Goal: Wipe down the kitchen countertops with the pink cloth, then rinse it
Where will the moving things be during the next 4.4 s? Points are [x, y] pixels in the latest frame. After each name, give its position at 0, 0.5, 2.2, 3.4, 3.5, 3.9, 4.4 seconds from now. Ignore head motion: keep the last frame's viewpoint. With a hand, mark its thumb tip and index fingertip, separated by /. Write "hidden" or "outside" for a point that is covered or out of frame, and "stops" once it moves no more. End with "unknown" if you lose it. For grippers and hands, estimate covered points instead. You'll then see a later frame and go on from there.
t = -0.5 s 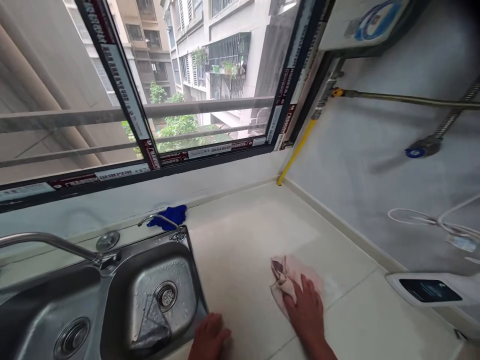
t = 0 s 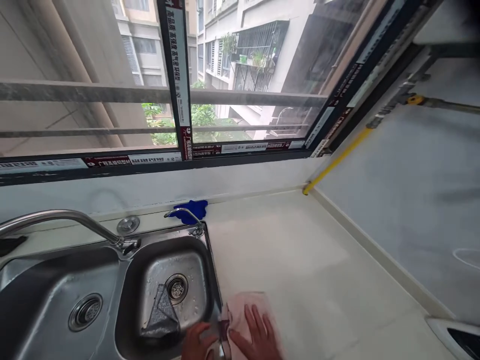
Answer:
pink cloth: [246, 320] [226, 230] [324, 218] [247, 219] [248, 221] [313, 206] [235, 212]
left hand: [208, 350]/[213, 339] [242, 294]/[247, 292] [246, 271]/[249, 259] unknown
right hand: outside/[232, 329] [220, 243]/[220, 226] [307, 223]/[311, 219] [241, 233]/[237, 223] [245, 236]/[240, 224] [302, 203]/[305, 202] [226, 220]/[224, 212]

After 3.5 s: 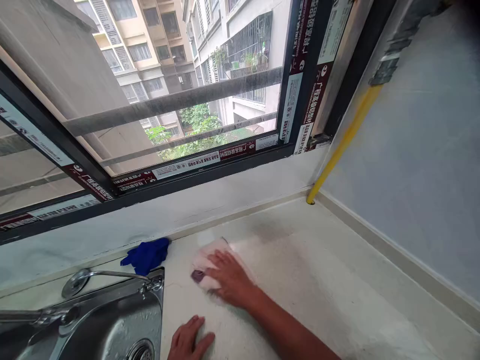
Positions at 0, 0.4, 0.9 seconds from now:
pink cloth: [216, 264] [320, 226] [203, 250]
right hand: [210, 291]/[203, 271] [301, 223]/[308, 218] [190, 265]/[188, 252]

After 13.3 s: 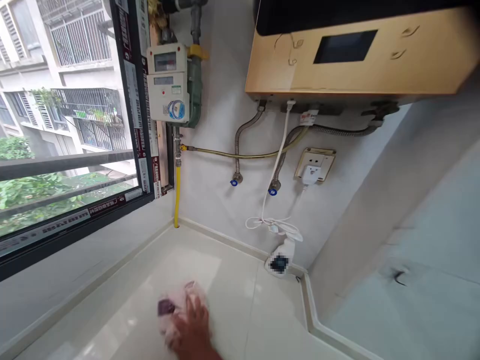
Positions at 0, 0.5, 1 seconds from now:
pink cloth: [182, 311] outside [204, 329]
right hand: [170, 343]/[173, 317] outside [218, 352]/[212, 318]

